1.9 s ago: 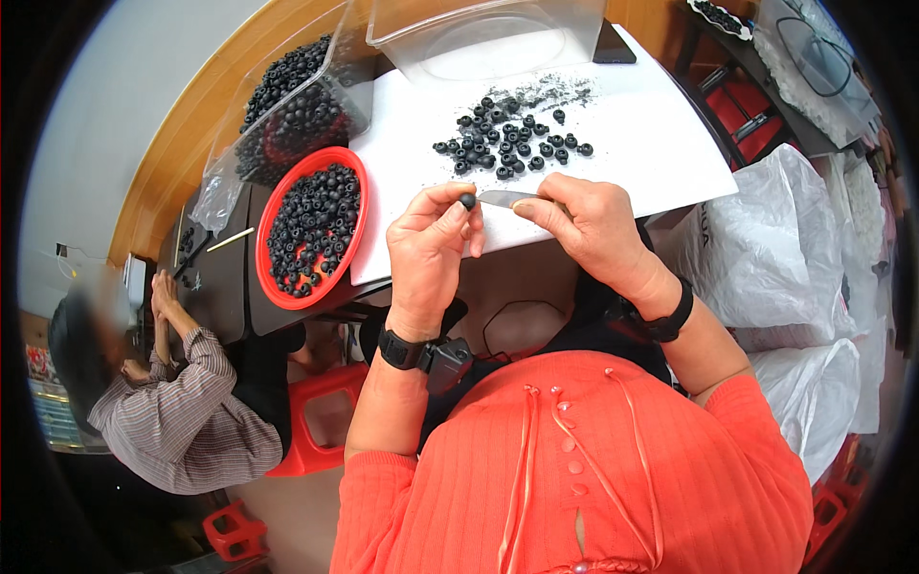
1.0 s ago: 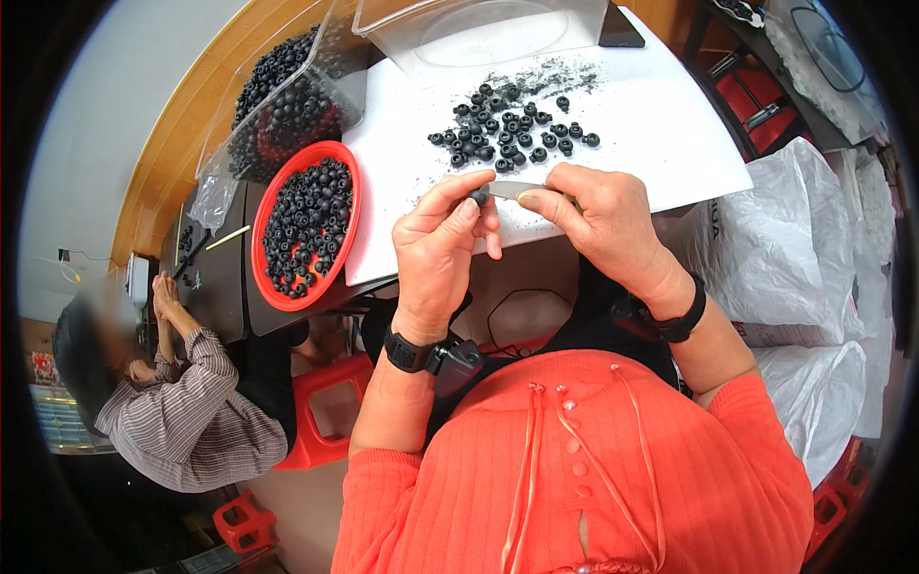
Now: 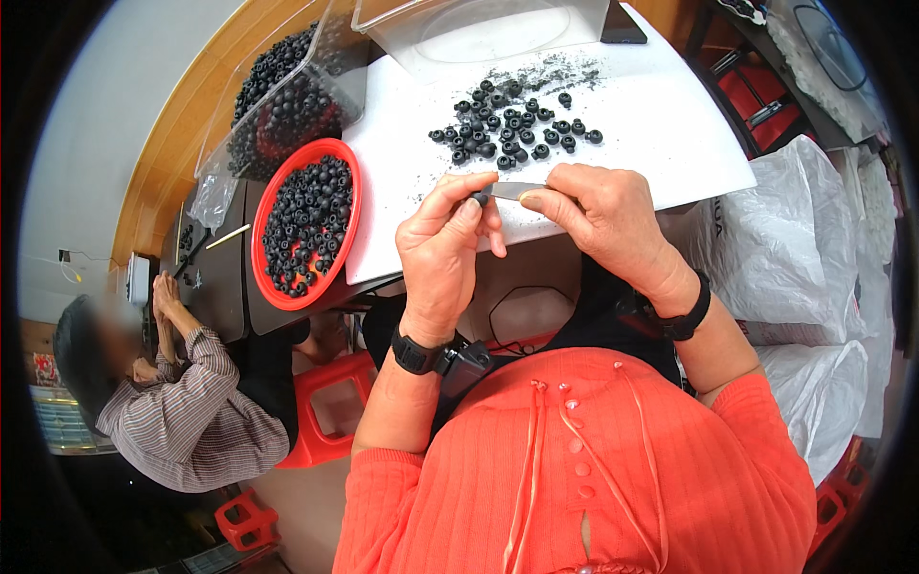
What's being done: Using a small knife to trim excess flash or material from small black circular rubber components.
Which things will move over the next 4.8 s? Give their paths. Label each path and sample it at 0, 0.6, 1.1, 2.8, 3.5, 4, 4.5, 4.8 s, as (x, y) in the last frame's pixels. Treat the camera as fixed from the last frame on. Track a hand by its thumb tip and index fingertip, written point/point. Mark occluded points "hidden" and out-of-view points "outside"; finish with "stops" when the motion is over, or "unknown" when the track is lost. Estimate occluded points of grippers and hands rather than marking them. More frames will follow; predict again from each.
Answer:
small knife: (520, 191) (518, 191) (517, 193) (520, 200) (548, 189) (584, 200) (574, 193) (581, 190)
small black rubber component: (480, 198) (481, 198) (480, 201) (480, 199) (496, 204) (458, 206) (420, 209) (397, 212)
left hand: (475, 204)/(488, 174) (476, 203)/(492, 175) (477, 205)/(493, 179) (478, 203)/(494, 178) (488, 208)/(501, 177) (545, 224)/(564, 209) (544, 237)/(560, 216) (392, 226)/(397, 197)
right hand: (527, 202)/(563, 206) (529, 201)/(564, 207) (529, 205)/(564, 206) (530, 207)/(565, 211) (532, 211)/(569, 208) (552, 207)/(556, 198) (554, 232)/(558, 211) (562, 226)/(563, 206)

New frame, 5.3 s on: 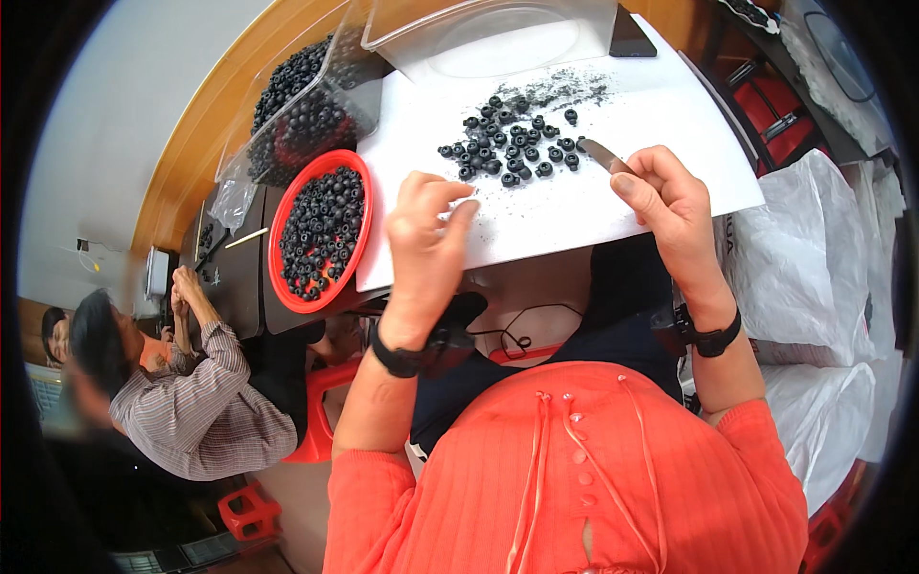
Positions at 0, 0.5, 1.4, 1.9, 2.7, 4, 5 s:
small knife: (612, 162) (613, 172) (582, 179) (554, 180) (524, 198) (519, 202) (550, 190)
small black rubber component: (510, 179) (503, 195) hidden hidden (481, 205) stops
left hand: (466, 202)/(465, 190) (496, 200)/(498, 185) (485, 195)/(485, 187) (484, 207)/(487, 197) (476, 211)/(490, 182) (474, 211)/(493, 182) (478, 210)/(498, 181)
right hand: (616, 178)/(625, 184) (620, 191)/(629, 192) (591, 201)/(594, 196) (570, 194)/(580, 190) (532, 211)/(560, 211) (532, 214)/(562, 215) (539, 217)/(565, 211)

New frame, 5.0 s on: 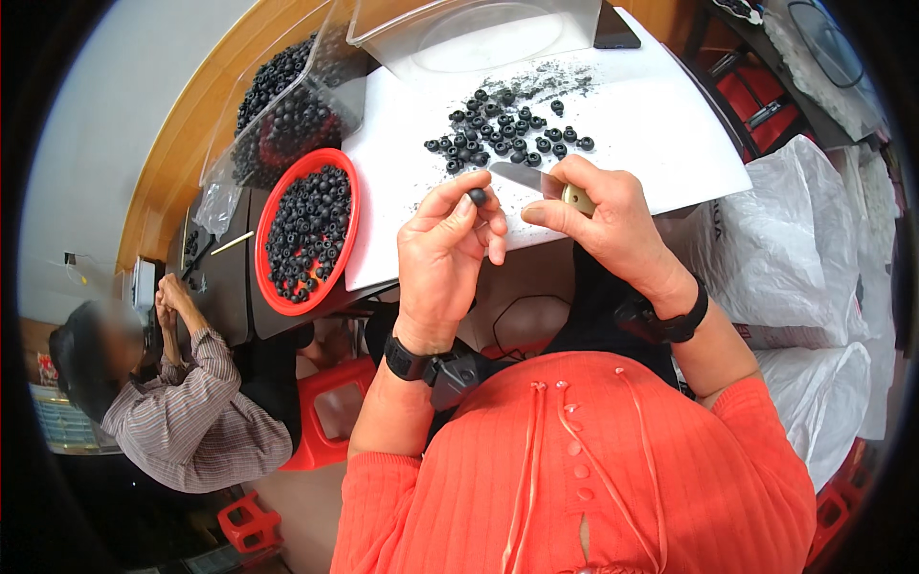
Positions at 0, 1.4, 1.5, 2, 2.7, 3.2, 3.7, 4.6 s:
small knife: (538, 181) (612, 144) (608, 145) (608, 152) (604, 155) (603, 154) (600, 160) (533, 188)
small black rubber component: (480, 158) (480, 158) (480, 158) (506, 178) (537, 202) (524, 195) (527, 193) (483, 199)
left hand: (467, 202)/(486, 173) (373, 204)/(367, 186) (425, 186)/(416, 167) (469, 186)/(468, 157) (498, 202)/(497, 176) (510, 203)/(523, 179) (511, 199)/(530, 182) (476, 204)/(483, 182)
right hand: (529, 208)/(555, 201) (598, 166)/(616, 166) (596, 169)/(615, 167) (597, 178)/(616, 172) (594, 180)/(613, 175) (592, 182)/(613, 173) (594, 184)/(615, 176) (536, 204)/(566, 203)

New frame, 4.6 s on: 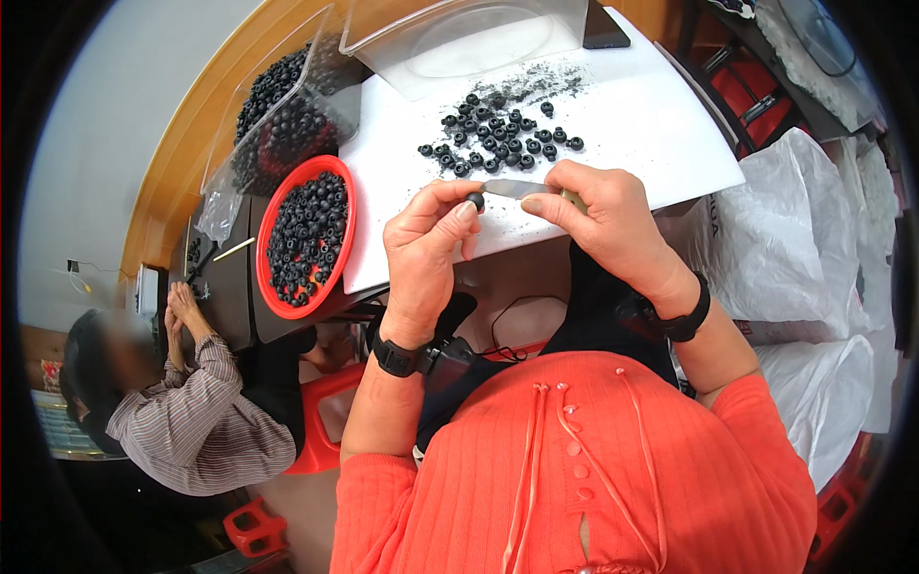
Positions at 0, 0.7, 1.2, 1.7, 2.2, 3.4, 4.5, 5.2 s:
small knife: (524, 189) (516, 194) (515, 195) (511, 198) (522, 189) (552, 181) (545, 187) (521, 196)
small black rubber component: (461, 168) (461, 168) (461, 168) (461, 168) (461, 168) (461, 168) (463, 194) (478, 204)
left hand: (469, 206)/(475, 184) (465, 206)/(479, 178) (471, 206)/(484, 175) (471, 211)/(484, 184) (471, 207)/(483, 179) (316, 221)/(313, 196) (453, 204)/(453, 193) (468, 207)/(482, 185)
right hand: (527, 205)/(558, 203) (521, 209)/(552, 207) (525, 208)/(555, 208) (524, 212)/(554, 210) (533, 205)/(561, 208) (558, 197)/(566, 199) (552, 204)/(561, 203) (528, 208)/(559, 211)

